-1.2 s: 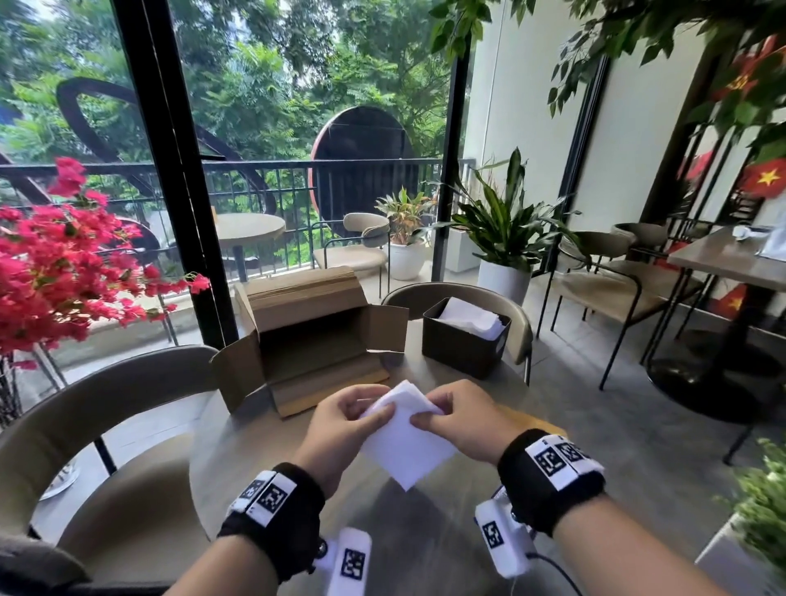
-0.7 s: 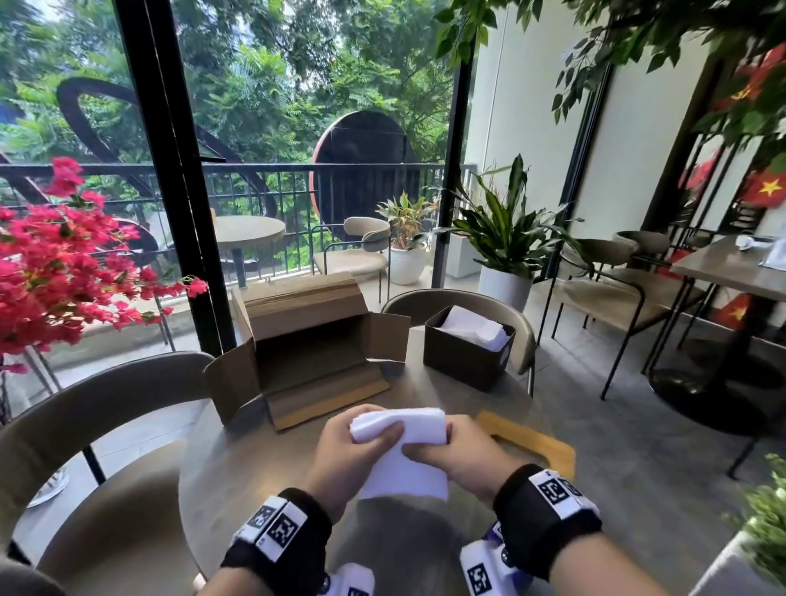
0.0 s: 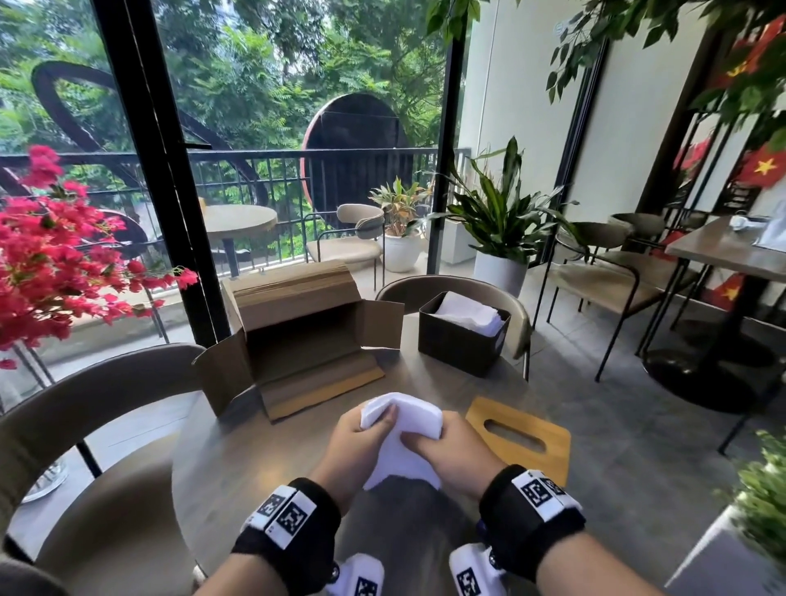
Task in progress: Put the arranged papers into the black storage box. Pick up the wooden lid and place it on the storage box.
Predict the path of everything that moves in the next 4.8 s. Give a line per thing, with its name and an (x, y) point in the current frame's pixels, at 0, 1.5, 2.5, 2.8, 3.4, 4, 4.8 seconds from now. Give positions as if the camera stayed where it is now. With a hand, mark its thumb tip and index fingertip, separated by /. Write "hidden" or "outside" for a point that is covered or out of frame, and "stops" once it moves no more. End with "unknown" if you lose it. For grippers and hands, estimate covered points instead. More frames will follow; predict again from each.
stack of white papers: (400, 440) (459, 301) (444, 309) (464, 314) stops
wooden lid with slot: (518, 440) (518, 440) (518, 440) (518, 440) (510, 435) (523, 437) (470, 292)
left hand: (400, 411)/(411, 412) (386, 414)/(387, 437) (382, 409)/(389, 437) (385, 411)/(388, 439) (442, 425)/(435, 427) (495, 426)/(480, 405) (455, 345)/(409, 311)
right hand: (403, 436)/(392, 436) (474, 306)/(469, 295) (446, 319)/(446, 319) (463, 304)/(463, 303) (511, 474)/(517, 407) (519, 473)/(526, 415) (466, 312)/(483, 284)

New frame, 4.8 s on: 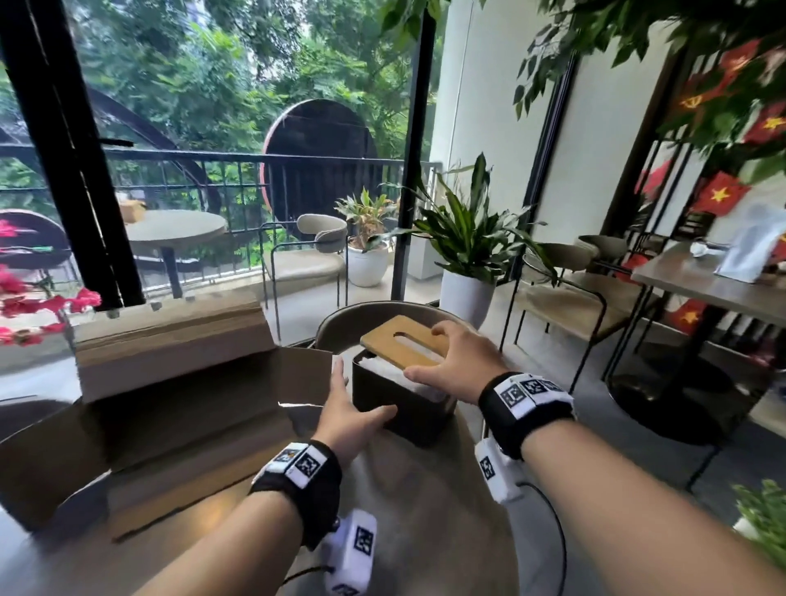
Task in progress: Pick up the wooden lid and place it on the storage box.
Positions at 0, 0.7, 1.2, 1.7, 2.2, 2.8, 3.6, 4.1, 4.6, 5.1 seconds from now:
wooden lid with slot: (410, 345) (404, 355) (403, 361) (405, 357) (407, 356) (404, 358) (411, 361) (411, 359) (413, 363) (418, 368)
left hand: (393, 409)/(341, 359) (370, 346)/(372, 343) (363, 328)/(383, 341) (370, 348)/(380, 341) (377, 346)/(376, 340) (400, 392)/(373, 332) (392, 358)/(382, 340) (390, 356)/(390, 340) (391, 362)/(391, 344) (389, 391)/(391, 380)
right hand: (406, 371)/(432, 329) (397, 382)/(420, 339) (399, 390)/(421, 344) (399, 385)/(418, 336) (402, 383)/(422, 335) (404, 383)/(424, 335) (410, 384)/(431, 347) (406, 387)/(429, 348) (406, 388)/(426, 354) (443, 390)/(458, 357)

